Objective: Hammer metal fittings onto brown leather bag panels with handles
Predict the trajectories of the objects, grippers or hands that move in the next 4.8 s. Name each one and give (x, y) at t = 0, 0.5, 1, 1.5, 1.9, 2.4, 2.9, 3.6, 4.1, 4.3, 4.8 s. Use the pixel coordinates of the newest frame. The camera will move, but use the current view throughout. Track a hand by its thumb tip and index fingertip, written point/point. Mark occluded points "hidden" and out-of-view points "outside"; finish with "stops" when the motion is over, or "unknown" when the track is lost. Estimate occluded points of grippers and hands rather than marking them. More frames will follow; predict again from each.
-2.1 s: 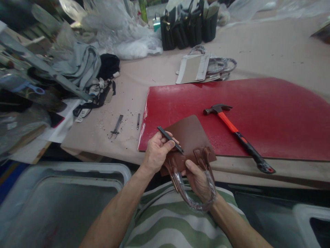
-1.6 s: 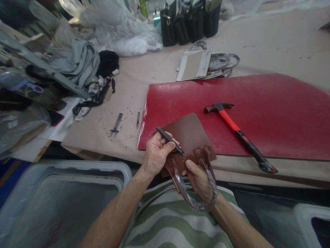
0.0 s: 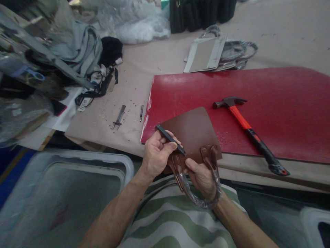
flat black metal punch: (171, 139) (171, 140) (175, 141) (176, 142) (177, 148) (177, 150) (171, 145) (172, 146) (174, 146) (176, 145) (180, 144)
left hand: (180, 142)/(172, 136) (181, 143)/(173, 137) (181, 145)/(180, 141) (180, 146)/(182, 143) (181, 149)/(183, 146) (182, 151)/(183, 147) (178, 147)/(174, 143) (179, 148)/(174, 144) (180, 148)/(179, 145) (182, 147)/(181, 144) (183, 147)/(185, 143)
right hand: (185, 159)/(181, 161) (185, 158)/(184, 170) (184, 156)/(181, 164) (183, 155)/(180, 163) (184, 153)/(180, 162) stops

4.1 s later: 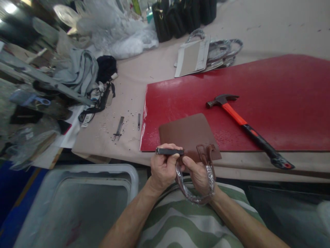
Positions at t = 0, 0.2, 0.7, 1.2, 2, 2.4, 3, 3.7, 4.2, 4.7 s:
brown leather bag panel with handle: (189, 139) (189, 139) (188, 139) (184, 129) (181, 129) stops
red and black claw hammer: (243, 123) (243, 123) (243, 123) (243, 123) (243, 123) (243, 123) (243, 123) (245, 119) (240, 128) (235, 136)
flat black metal punch: (170, 152) (171, 150) (175, 148) (172, 133) (173, 141) (170, 138) (173, 136) (176, 133) stops
left hand: (175, 153)/(174, 150) (177, 151)/(175, 148) (178, 151)/(179, 147) (176, 136)/(178, 132) (176, 142)/(177, 140) (174, 139)/(174, 136) (176, 137)/(178, 134) stops

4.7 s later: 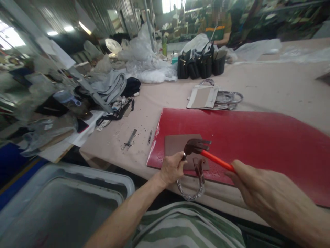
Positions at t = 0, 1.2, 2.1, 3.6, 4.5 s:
red and black claw hammer: (235, 169) (238, 162) stops
flat black metal punch: (184, 156) (168, 151) (171, 149) (181, 151) (183, 154)
left hand: (184, 159)/(186, 157) (173, 153)/(172, 151) (177, 152)/(176, 148) (185, 155)/(185, 152) (186, 157)/(188, 156)
right hand: (228, 172)/(237, 179) (194, 162)/(191, 152) (194, 162)/(191, 152) (194, 161)/(191, 153) (206, 162)/(204, 157)

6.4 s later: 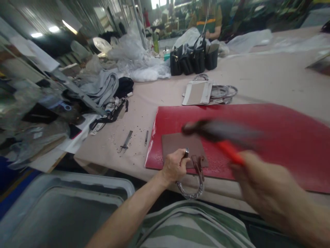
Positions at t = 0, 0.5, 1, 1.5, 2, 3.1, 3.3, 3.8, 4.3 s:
flat black metal punch: (186, 154) (185, 154) (178, 151) (149, 141) (136, 138) (136, 143) stops
thin round metal punch: (146, 138) (146, 138) (146, 138) (146, 138) (146, 138) (177, 152) (178, 152) (179, 154) (182, 155)
left hand: (185, 159)/(188, 157) (186, 158)/(187, 157) (179, 153)/(180, 152) (153, 142)/(151, 141) (137, 142)/(137, 141) (179, 151)/(179, 152) (179, 153)/(180, 153) (181, 155)/(183, 155) (183, 156)/(186, 158)

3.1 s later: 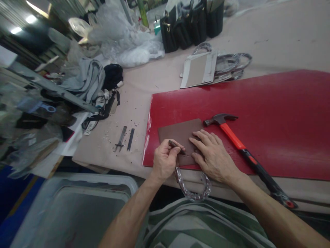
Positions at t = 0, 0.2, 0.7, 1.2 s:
thin round metal punch: (176, 147) (177, 147) (179, 149) (182, 150)
left hand: (179, 146)/(179, 146) (180, 148)/(180, 148) (181, 150)/(184, 150) (184, 152)/(187, 153)
right hand: (195, 152)/(190, 140) (195, 152)/(190, 140) (195, 152)/(190, 140) (225, 144)/(224, 137)

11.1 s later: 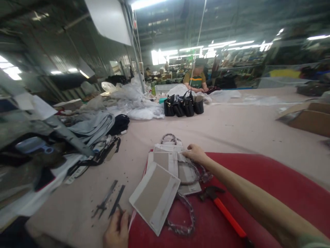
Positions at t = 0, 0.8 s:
stack of white-backed bag panels with handles: (174, 166) (169, 158)
right hand: (184, 145)/(186, 142) (185, 188)/(176, 178)

